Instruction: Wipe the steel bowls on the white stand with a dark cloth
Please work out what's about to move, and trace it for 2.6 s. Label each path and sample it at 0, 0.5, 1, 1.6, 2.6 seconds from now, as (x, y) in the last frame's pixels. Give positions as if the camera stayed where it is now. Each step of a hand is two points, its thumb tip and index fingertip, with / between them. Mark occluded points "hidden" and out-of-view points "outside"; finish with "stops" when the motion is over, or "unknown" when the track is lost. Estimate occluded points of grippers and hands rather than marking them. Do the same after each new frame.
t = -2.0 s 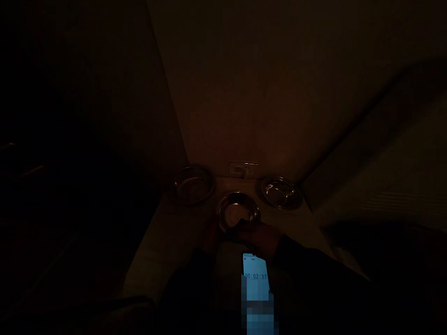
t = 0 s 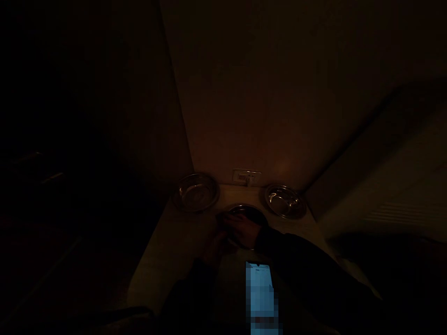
small steel bowl: (244, 223) (247, 233) (245, 232) (243, 232) (241, 218)
dark cloth: (229, 225) (237, 221) (246, 224) (244, 225) (243, 238)
right hand: (232, 229)/(221, 217) (237, 220)/(228, 207) (247, 212)/(242, 207) (247, 212)/(245, 207) (249, 240)/(240, 228)

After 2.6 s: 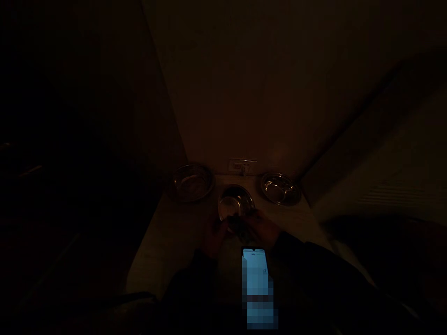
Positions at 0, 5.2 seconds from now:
dark cloth: (239, 226) (241, 215)
right hand: (245, 228)/(235, 217) (248, 207)/(242, 200)

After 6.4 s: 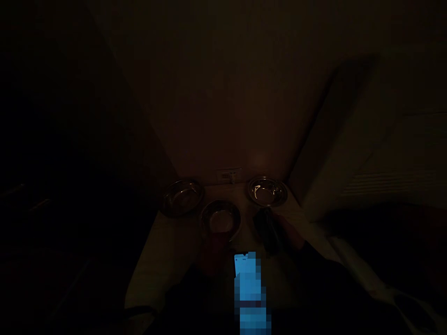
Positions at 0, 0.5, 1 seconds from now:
small steel bowl: (221, 221) (211, 220) (219, 223)
left hand: (231, 249)/(232, 233) (224, 237)/(229, 225) (204, 215)/(208, 215)

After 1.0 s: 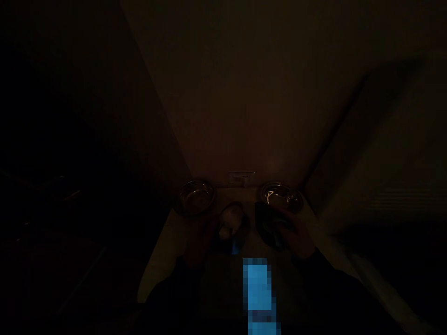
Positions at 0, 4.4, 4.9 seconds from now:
dark cloth: (270, 224) (237, 225) (236, 226)
right hand: (272, 220)/(267, 206) (238, 244)/(224, 227) (237, 244)/(224, 225)

